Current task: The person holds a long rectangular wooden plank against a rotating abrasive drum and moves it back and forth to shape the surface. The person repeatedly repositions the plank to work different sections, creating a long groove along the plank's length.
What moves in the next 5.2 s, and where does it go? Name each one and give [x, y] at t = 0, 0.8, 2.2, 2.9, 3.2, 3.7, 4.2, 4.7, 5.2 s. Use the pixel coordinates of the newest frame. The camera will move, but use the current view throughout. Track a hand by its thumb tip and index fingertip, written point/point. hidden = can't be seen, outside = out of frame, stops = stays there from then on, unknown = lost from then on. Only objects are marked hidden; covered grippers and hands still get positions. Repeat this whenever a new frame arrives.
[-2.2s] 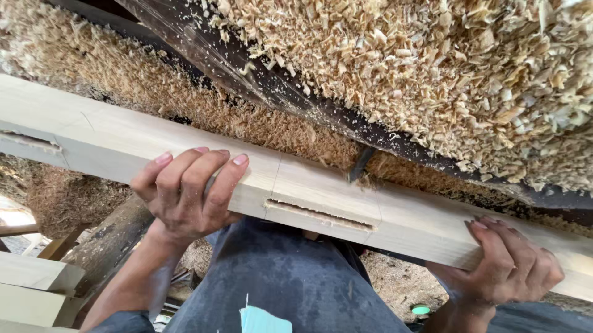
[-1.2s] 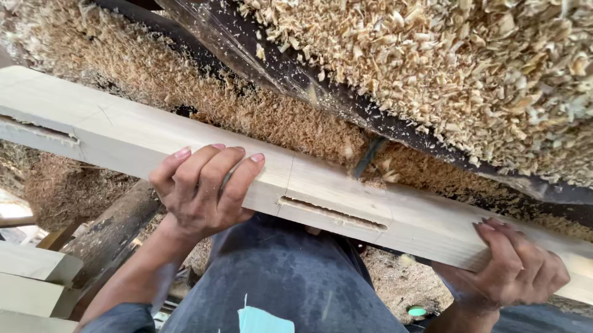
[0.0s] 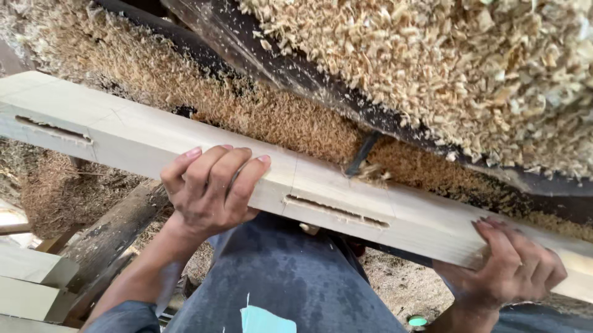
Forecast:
long pale wooden plank with slots: [336, 197] [339, 207] [344, 197] [354, 204] [357, 199] [355, 206] [359, 200] [357, 212] [362, 200]
left hand: [266, 179]/[260, 158] [269, 176]/[265, 161] [269, 193]/[270, 172] [277, 184]/[278, 163] [283, 177]/[280, 155] [274, 183]/[280, 167] [278, 177]/[285, 161] [279, 191]/[286, 173] [281, 175]/[288, 161]
right hand: [445, 257]/[488, 230] [447, 240]/[495, 230] [441, 244]/[488, 239] [465, 261]/[500, 240] [431, 228]/[476, 222] [408, 251]/[452, 226] [414, 253]/[457, 226] [410, 247]/[456, 229] [417, 250]/[460, 221]

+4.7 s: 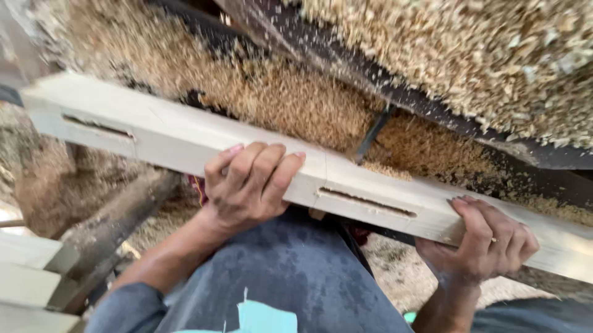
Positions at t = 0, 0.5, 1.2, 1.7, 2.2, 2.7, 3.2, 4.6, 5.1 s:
long pale wooden plank with slots: [367, 192] [371, 182] [370, 199] [376, 190] [377, 194] [379, 206] [385, 190] [390, 195] [388, 212]
left hand: [290, 171]/[297, 152] [292, 155]/[299, 141] [299, 173]/[304, 157] [301, 168]/[308, 150] [305, 176]/[299, 150] [302, 184]/[311, 164] [310, 164]/[315, 149] [284, 167]/[288, 146] [291, 173]/[290, 153]
right hand: [420, 229]/[463, 209] [426, 232]/[467, 203] [428, 233]/[461, 215] [430, 240]/[468, 209] [427, 213]/[476, 200] [434, 244]/[473, 217] [437, 241]/[476, 208] [432, 241]/[479, 211] [435, 242]/[482, 215]

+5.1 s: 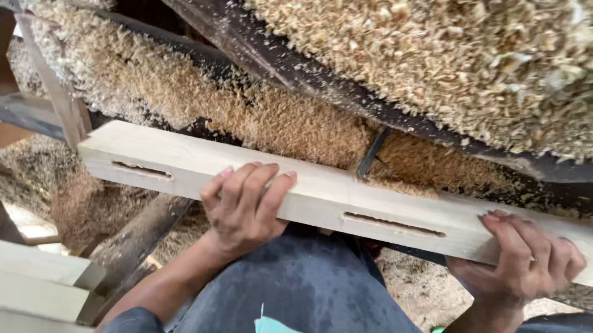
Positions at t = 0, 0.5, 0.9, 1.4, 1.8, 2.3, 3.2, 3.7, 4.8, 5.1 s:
long pale wooden plank with slots: [394, 213] [397, 203] [406, 200] [404, 200] [389, 201] [389, 187] [399, 189] [402, 195] [380, 199] [377, 199]
left hand: [291, 173]/[291, 152] [286, 175]/[294, 160] [290, 168]/[299, 154] [295, 183]/[298, 163] [282, 169]/[293, 148] [292, 170]/[293, 152] [284, 169]/[283, 148] [270, 165]/[278, 149] [283, 171]/[286, 154] [287, 152]/[294, 136]
right hand: [445, 244]/[497, 217] [453, 253]/[501, 222] [454, 252]/[505, 223] [414, 210]/[458, 206] [411, 201]/[444, 196] [400, 224]/[443, 195] [410, 210]/[451, 195] [408, 213]/[451, 188] [392, 216]/[432, 202] [397, 203]/[425, 185]

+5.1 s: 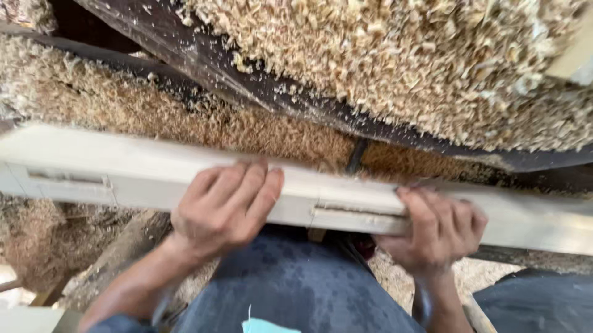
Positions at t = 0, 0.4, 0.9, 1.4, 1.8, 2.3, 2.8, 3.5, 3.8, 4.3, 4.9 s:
long pale wooden plank with slots: [361, 201] [342, 199] [331, 169] [319, 181] [315, 182] [308, 189] [378, 211] [354, 192] [320, 185] [309, 184] [373, 188]
left hand: [267, 164]/[273, 147] [249, 183]/[248, 171] [246, 160]/[234, 143] [227, 159]/[218, 147] [219, 147]/[212, 143] [226, 149]/[218, 144] [291, 180]/[286, 165] [257, 163]/[259, 146] [218, 146]/[218, 134] [206, 132]/[190, 124] [276, 152]/[269, 137]
right hand: [380, 200]/[404, 180] [358, 213]/[390, 199] [348, 212]/[390, 187] [382, 217]/[426, 196] [373, 208]/[422, 195] [376, 219]/[423, 203] [422, 224]/[466, 206] [403, 222]/[447, 194] [374, 202]/[421, 184] [375, 208]/[419, 186] [422, 206]/[465, 189]

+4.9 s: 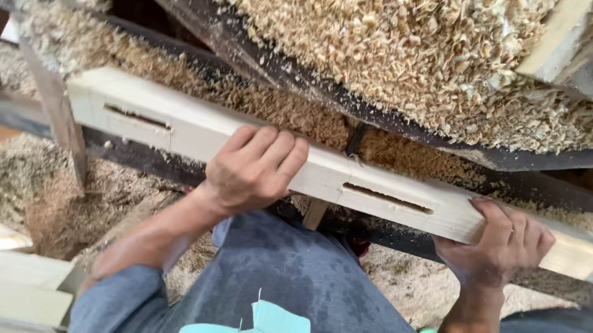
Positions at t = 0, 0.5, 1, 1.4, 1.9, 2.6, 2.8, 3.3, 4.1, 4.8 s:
long pale wooden plank with slots: [387, 194] [354, 174] [326, 208] [330, 194] [374, 216] [354, 209] [355, 204] [348, 181] [349, 184] [354, 185]
left hand: [300, 150]/[295, 135] [262, 124]/[250, 110] [250, 194]/[250, 178] [378, 249]/[393, 228] [335, 218]/[356, 203] [288, 221]/[262, 167] [307, 220]/[268, 165] [290, 171]/[246, 121] [291, 194]/[265, 127] [291, 192]/[266, 126]
right hand: [435, 219]/[480, 207] [397, 197]/[451, 190] [370, 230]/[403, 239] [392, 230]/[403, 228] [417, 250]/[442, 241] [417, 241]/[461, 229] [390, 242]/[434, 214] [393, 224]/[446, 202] [386, 222]/[435, 195] [387, 221]/[439, 193]

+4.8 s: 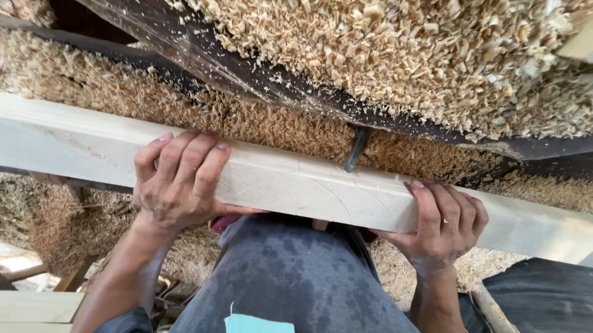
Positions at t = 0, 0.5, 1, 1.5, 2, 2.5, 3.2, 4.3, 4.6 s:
long pale wooden plank with slots: [324, 190] [325, 187] [326, 184] [324, 197] [328, 189] [329, 194] [329, 198] [329, 197] [337, 210]
left hand: [260, 205]/[222, 142] [254, 204]/[219, 145] [266, 209]/[217, 149] [263, 214]/[225, 157] [260, 209]/[225, 145] [264, 203]/[225, 147] [266, 216]/[231, 155] [275, 210]/[232, 154] [275, 224]/[237, 165]
right hand: [365, 219]/[414, 185] [367, 219]/[418, 184] [372, 214]/[423, 181] [369, 229]/[413, 195] [376, 224]/[417, 187] [377, 213]/[424, 179] [376, 230]/[422, 195] [379, 221]/[429, 188] [382, 241]/[427, 207]

